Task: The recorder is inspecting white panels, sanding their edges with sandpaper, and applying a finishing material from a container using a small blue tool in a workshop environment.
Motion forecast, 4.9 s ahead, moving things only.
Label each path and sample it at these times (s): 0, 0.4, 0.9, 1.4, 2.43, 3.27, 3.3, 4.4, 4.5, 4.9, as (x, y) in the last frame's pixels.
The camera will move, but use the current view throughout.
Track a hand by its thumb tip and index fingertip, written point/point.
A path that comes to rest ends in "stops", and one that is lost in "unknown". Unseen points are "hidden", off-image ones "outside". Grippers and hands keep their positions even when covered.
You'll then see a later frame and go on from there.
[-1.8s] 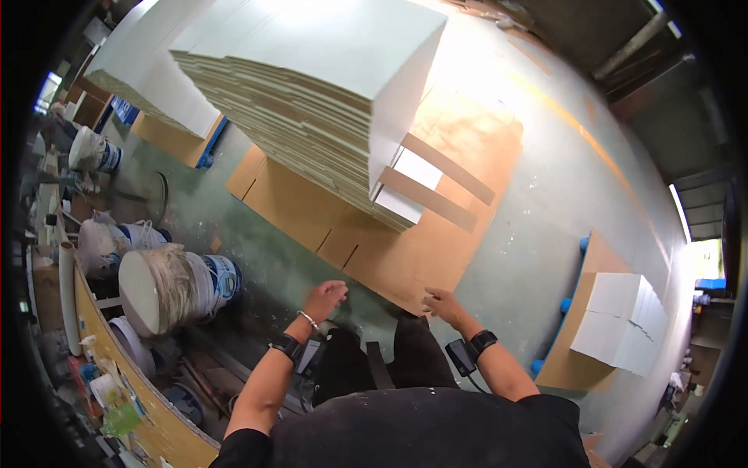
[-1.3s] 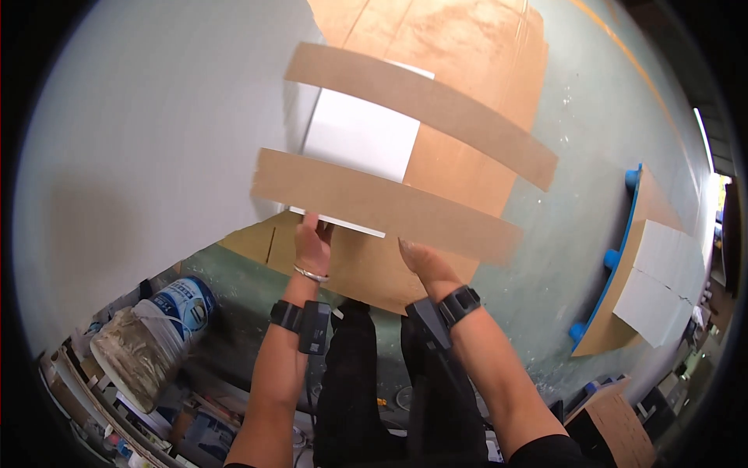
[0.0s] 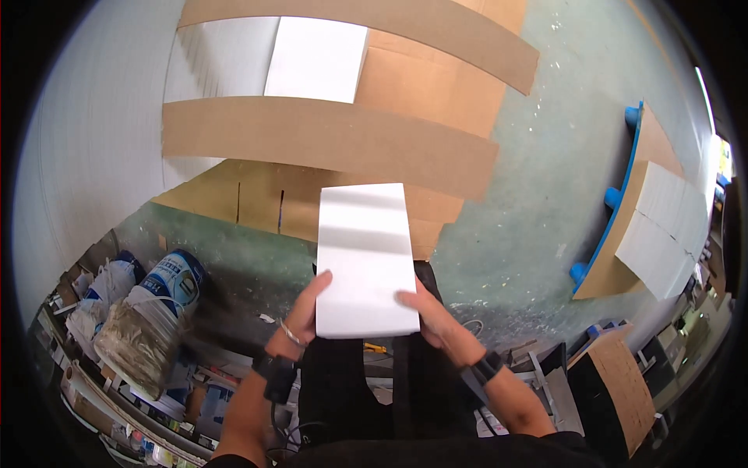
stack of white grooved panels: (365, 260) (361, 238) (356, 241) (362, 251) (268, 315) (137, 270) (137, 260) (115, 225) (125, 230) (140, 210)
left hand: (328, 272)/(348, 270) (324, 215)/(348, 224) (323, 211)/(343, 221) (330, 215)/(353, 227) (255, 271)/(276, 269) (145, 244)/(169, 234) (146, 235)/(171, 226) (150, 267)/(152, 233) (155, 251)/(145, 219) (186, 232)/(143, 216)
right hand: (397, 297)/(395, 265) (399, 214)/(375, 223) (389, 210)/(370, 222) (393, 217)/(373, 228) (311, 253)/(305, 256) (141, 218)/(155, 222) (140, 208)/(153, 212) (130, 229)/(139, 171) (144, 227)/(167, 169) (163, 168)/(188, 152)

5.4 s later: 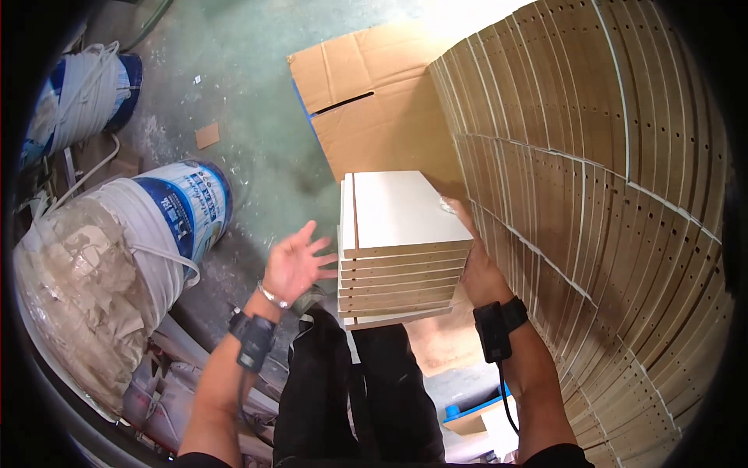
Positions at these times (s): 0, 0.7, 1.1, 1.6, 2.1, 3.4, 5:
stack of white grooved panels: (401, 246) (384, 255) (345, 380) hidden hidden hidden hidden
left hand: (334, 257)/(316, 210) (342, 210)/(365, 216) (308, 336)/(326, 309) unknown
right hand: (449, 218)/(436, 195) (442, 218)/(421, 206) (420, 335)/(401, 293) unknown

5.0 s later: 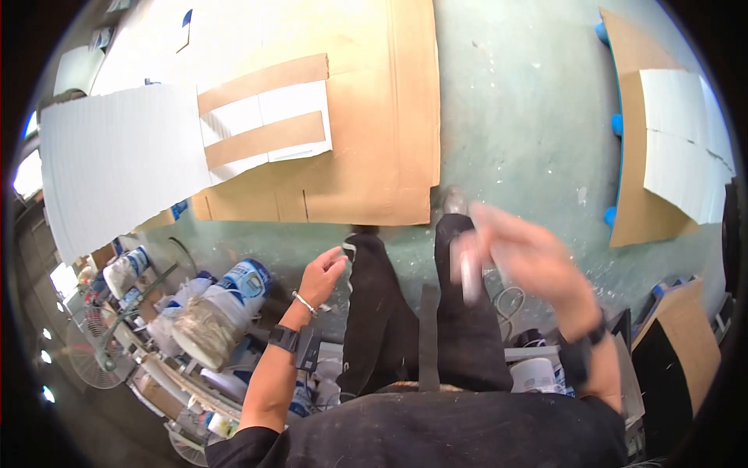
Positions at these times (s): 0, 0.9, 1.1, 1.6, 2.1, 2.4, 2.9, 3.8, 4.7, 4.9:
stack of white grooved panels: (294, 108) (294, 108) (319, 97) (318, 105) (325, 184) (350, 200) (356, 209) (360, 232) (345, 197) (350, 206)
left hand: (345, 260)/(342, 248) (293, 165)/(292, 155) (324, 170)/(321, 158) (314, 191)/(308, 180) (309, 186)/(316, 181) (335, 209)/(353, 213) (338, 192)/(361, 202) (351, 179)/(366, 190) (344, 239)/(344, 211) (347, 206)/(332, 183)
right hand: (504, 335)/(497, 312) (347, 123)/(360, 114) (334, 116)/(344, 108) (334, 112)/(350, 96) (344, 162)/(357, 137) (381, 205)/(386, 205) (391, 185)/(381, 199) (392, 182)/(387, 197) (390, 232)/(398, 172) (399, 216)/(384, 182)

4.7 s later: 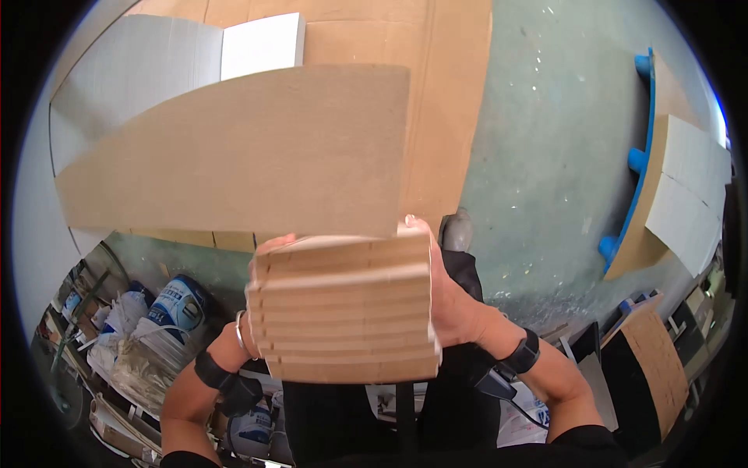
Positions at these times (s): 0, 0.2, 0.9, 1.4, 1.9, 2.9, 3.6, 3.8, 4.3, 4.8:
stack of white grooved panels: (345, 307) (333, 286) (350, 257) (348, 259) (346, 264) outside outside stops
left hand: (316, 323)/(315, 278) (309, 251)/(287, 217) (306, 264)/(307, 228) (291, 219)/(317, 219) (306, 238)/(329, 238) outside outside outside outside (270, 398)/(272, 374)
right hand: (398, 315)/(428, 223) (394, 269)/(380, 220) (388, 201)/(378, 219) (384, 208)/(361, 218) (387, 226)/(369, 222) outside outside outside (255, 433)/(251, 408) (391, 351)/(391, 305)

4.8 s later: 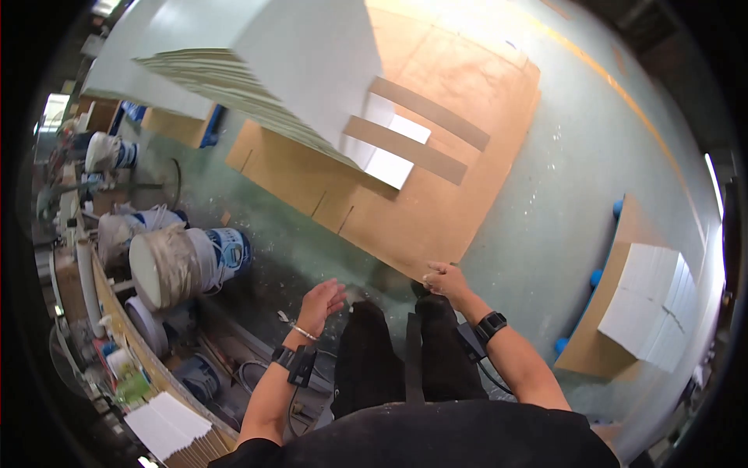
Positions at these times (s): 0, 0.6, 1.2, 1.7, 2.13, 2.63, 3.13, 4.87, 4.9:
thin stack of white grooved panels: (395, 158) (395, 158) (418, 153) (408, 233) (400, 239) (401, 245) (399, 243) (191, 457) outside
left hand: (332, 287)/(335, 282) (367, 181)/(364, 180) (394, 188)/(387, 186) (387, 233)/(392, 247) (386, 223)/(390, 232) (378, 249)/(381, 241) (374, 232)/(379, 227) outside/(177, 459) outside
right hand: (426, 278)/(428, 265) (405, 204)/(412, 202) (425, 188)/(438, 182) (423, 248)/(416, 254) (420, 234)/(411, 237) (411, 256)/(418, 243) (413, 248)/(421, 234) (218, 459)/(169, 423) (198, 466)/(150, 436)

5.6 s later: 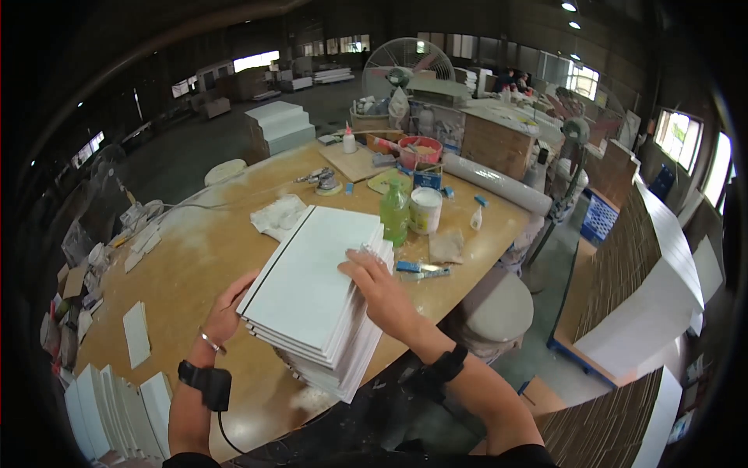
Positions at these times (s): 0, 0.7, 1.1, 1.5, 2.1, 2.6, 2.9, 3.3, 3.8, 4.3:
stack of white grooved panels: (339, 377) (339, 377) (339, 377) (367, 344) (362, 360) (364, 364) (364, 370) (353, 366) (342, 378) (334, 366)
stack of white grooved panels: (325, 357) (341, 349) (339, 342) (355, 316) (351, 341) (350, 352) (349, 358) (336, 344) (321, 351) (319, 331)
thin stack of white grooved panels: (311, 281) (322, 288) (321, 290) (319, 289) (309, 308) (306, 317) (306, 323) (289, 310) (259, 322) (257, 307)
left hand: (250, 291)/(257, 273) (235, 323)/(257, 302) (233, 321)/(259, 305) (224, 327)/(250, 308) (246, 391)/(261, 374) (281, 384)/(281, 375) (292, 386)/(286, 380) (309, 422)/(309, 421) (295, 439)/(282, 430) (288, 381)/(281, 378)
right hand: (364, 285)/(346, 267) (394, 216)/(376, 226) (393, 225)/(389, 244) (389, 216)/(354, 228) (365, 248)/(348, 266) (353, 267)/(340, 276) (356, 253)/(339, 269) (368, 280)/(348, 283) (360, 268)/(338, 287) (363, 277)/(343, 283)

